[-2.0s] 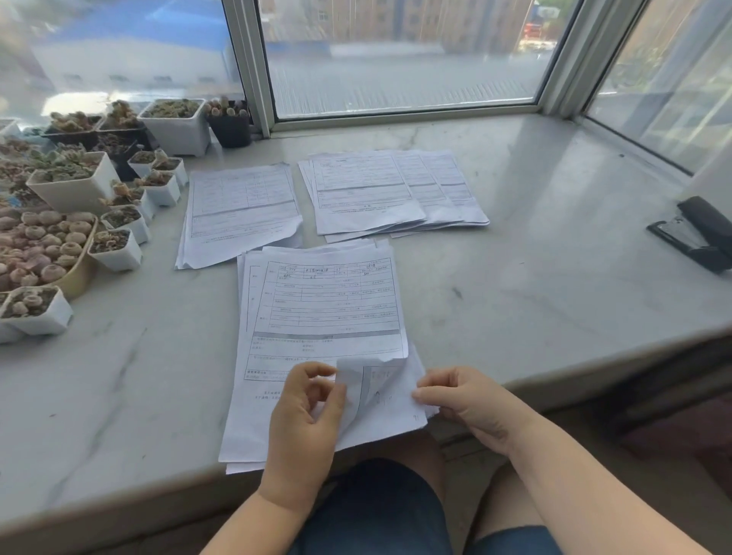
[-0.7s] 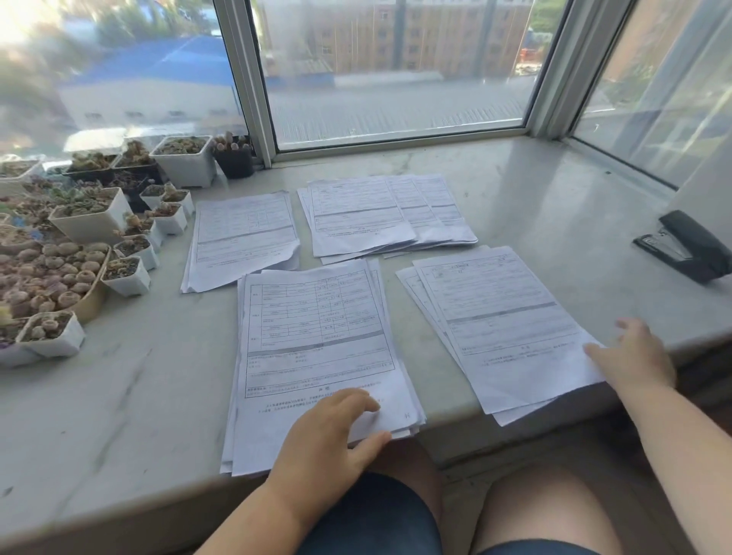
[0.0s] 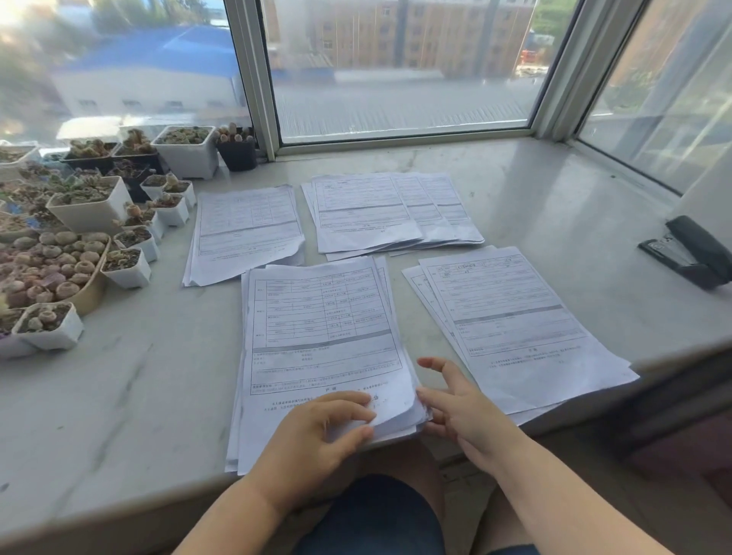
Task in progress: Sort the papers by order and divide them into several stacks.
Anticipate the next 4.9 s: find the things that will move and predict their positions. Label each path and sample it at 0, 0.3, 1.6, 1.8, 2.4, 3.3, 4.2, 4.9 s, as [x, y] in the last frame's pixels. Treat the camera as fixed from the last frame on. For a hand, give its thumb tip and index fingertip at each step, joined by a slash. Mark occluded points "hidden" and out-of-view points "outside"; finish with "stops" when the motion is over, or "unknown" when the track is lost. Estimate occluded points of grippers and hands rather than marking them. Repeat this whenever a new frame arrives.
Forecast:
set of printed forms: [324, 352] [322, 350] [319, 349] [319, 351] [320, 254] [351, 200] [347, 211] [347, 211]
set of printed forms: hidden hidden hidden hidden [369, 390] [369, 390] [328, 343] [324, 348]
left hand: [371, 429]/[378, 423] [346, 410]/[353, 375] [363, 422]/[357, 366] [363, 422]/[368, 424] [334, 361]/[352, 328] [356, 238]/[366, 222] [404, 433]/[393, 388] [379, 430]/[383, 408]
right hand: [413, 391]/[411, 364] [414, 420]/[399, 382] [399, 397]/[395, 369] [398, 395]/[390, 374] [407, 309]/[392, 315] [396, 282]/[390, 268] [411, 388]/[410, 377] [390, 397]/[402, 358]

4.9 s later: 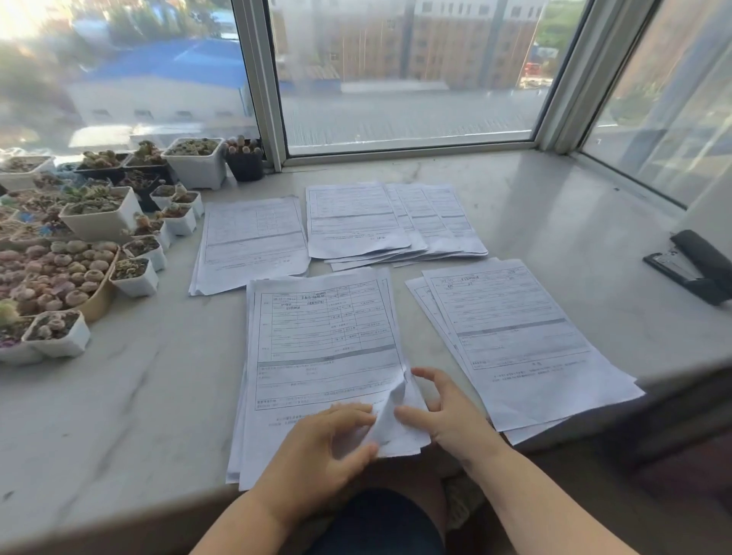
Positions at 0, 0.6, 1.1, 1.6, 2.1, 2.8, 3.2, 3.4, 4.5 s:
set of printed forms: [327, 360] [324, 364] [323, 363] [325, 362] [324, 364] [432, 176] [372, 173] [350, 160] [327, 218]
printed forms with a curled corner: [253, 243] [253, 243] [253, 243] [253, 243] [253, 243] [253, 243] [253, 243] [253, 243] [229, 205]
left hand: [381, 444]/[386, 421] [372, 448]/[367, 433] [379, 445]/[377, 428] [327, 417]/[331, 376] [346, 422]/[368, 408] [238, 280]/[232, 244] [262, 281]/[245, 251] [265, 281]/[246, 252] [221, 260]/[227, 243]
right hand: [392, 410]/[405, 371] [392, 406]/[399, 366] [387, 406]/[393, 420] [391, 392]/[385, 409] [410, 352]/[400, 386] [488, 221]/[473, 212] [402, 155]/[387, 142] [385, 131]/[373, 112] [329, 231]/[318, 221]

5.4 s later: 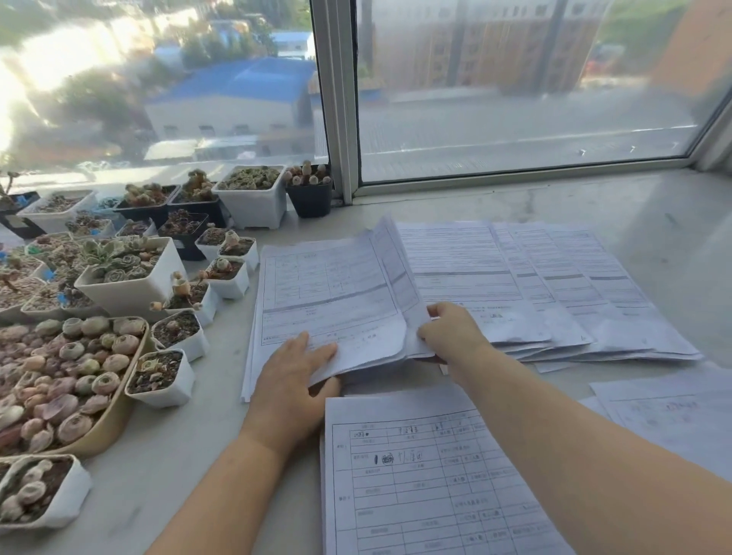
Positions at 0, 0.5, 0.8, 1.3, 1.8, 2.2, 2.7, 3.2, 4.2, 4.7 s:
set of printed forms: [463, 278] [463, 278] [457, 278] [463, 277] [444, 286] [472, 304] stops
set of printed forms: [400, 292] [387, 282] [354, 256] [354, 253] [395, 285] [411, 299] stops
printed forms with a curled corner: [326, 303] [326, 291] [325, 282] [326, 280] [324, 294] [331, 299] [331, 320] stops
left hand: [336, 375]/[335, 337] [335, 332]/[337, 325] [319, 325]/[315, 336] [318, 331]/[316, 335] [343, 337]/[359, 293] [385, 376]/[363, 335] outside/[503, 508] outside outside outside
right hand: [426, 333]/[413, 317] [427, 303]/[427, 301] [401, 345]/[429, 297] [459, 321]/[434, 301] [413, 352]/[387, 332] [454, 329]/[444, 329] outside outside outside outside

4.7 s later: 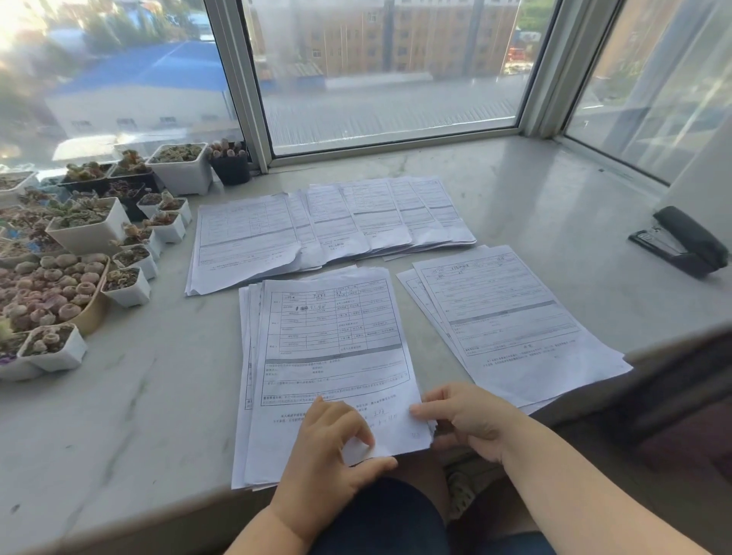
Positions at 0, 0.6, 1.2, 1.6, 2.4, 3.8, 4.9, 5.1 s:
set of printed forms: [332, 358] [333, 358] [333, 358] [340, 356] [362, 353] [385, 173] [330, 216] [330, 216]
printed forms with a curled corner: [245, 241] [245, 241] [245, 241] [245, 241] [245, 241] [270, 210] [245, 241] [245, 241]
left hand: [395, 459]/[363, 446] [346, 414]/[340, 419] [392, 455]/[387, 427] [364, 425]/[355, 440] [375, 445]/[396, 410] [274, 228]/[276, 246] [358, 264]/[358, 247] [391, 360]/[388, 337]
right hand: [405, 410]/[402, 417] [408, 378]/[398, 401] [417, 410]/[400, 380] [417, 399]/[408, 376] [399, 383]/[392, 382] [414, 191]/[415, 183] [408, 322]/[405, 320] [412, 382]/[416, 370]

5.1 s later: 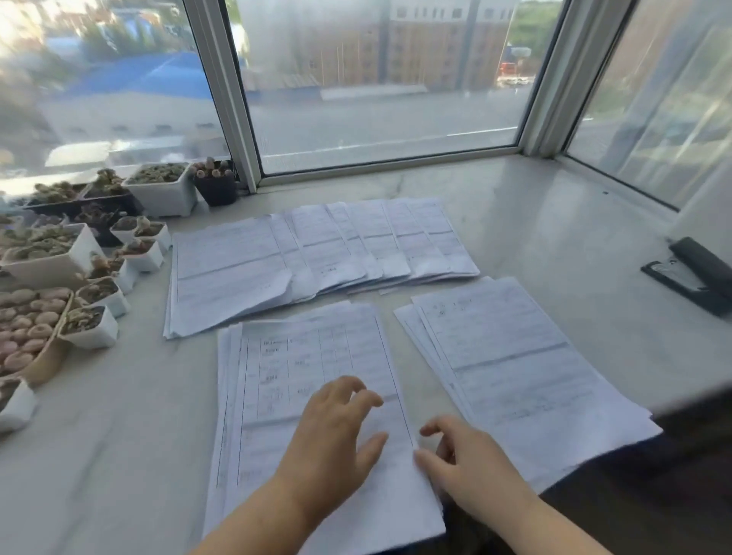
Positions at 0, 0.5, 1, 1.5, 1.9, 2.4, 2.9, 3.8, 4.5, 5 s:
set of printed forms: [294, 254] [294, 254] [294, 254] [294, 254] [294, 254] [294, 254] [294, 254] [289, 252] [183, 235] [283, 254]
set of printed forms: [320, 412] [319, 404] [324, 406] [327, 406] [326, 406] [324, 411] [354, 360] [345, 195] [282, 228] [303, 247]
printed forms with a curled corner: [226, 272] [226, 272] [226, 272] [226, 272] [226, 272] [226, 272] [226, 272] [224, 269] [170, 244] [222, 264]
left hand: [388, 430]/[385, 398] outside/[413, 525] [393, 520]/[376, 536] [373, 497]/[370, 533] [400, 539]/[378, 509] [362, 500]/[357, 539] [294, 414]/[310, 409] [259, 295]/[256, 295] [179, 281]/[187, 276] [233, 307]/[237, 284]
right hand: [413, 454]/[417, 439] [422, 491]/[415, 463] [419, 512]/[420, 500] [426, 510]/[411, 513] [400, 488]/[407, 499] [424, 436]/[412, 483] [442, 387]/[453, 396] [352, 241]/[346, 237] [320, 253]/[307, 250] [277, 268]/[286, 273]

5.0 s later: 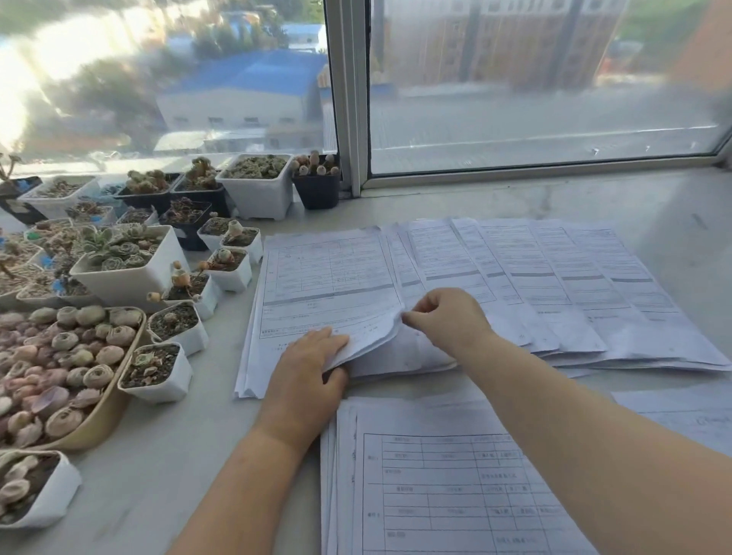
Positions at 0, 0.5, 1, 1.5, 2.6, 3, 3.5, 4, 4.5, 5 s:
set of printed forms: [403, 286] [405, 289] [405, 283] [423, 299] stops
set of printed forms: [463, 486] [463, 486] [463, 486] [463, 486] [421, 487] [421, 486] [424, 487] [420, 485] [421, 483] [426, 492]
printed forms with a curled corner: [328, 295] [326, 299] [326, 299] [332, 319] stops
left hand: [339, 360]/[345, 326] [359, 356]/[353, 338] [340, 342]/[362, 361] outside/[529, 513] outside outside outside outside outside outside
right hand: [401, 310]/[412, 318] [380, 320]/[408, 327] [402, 300]/[395, 326] outside outside outside outside outside outside outside

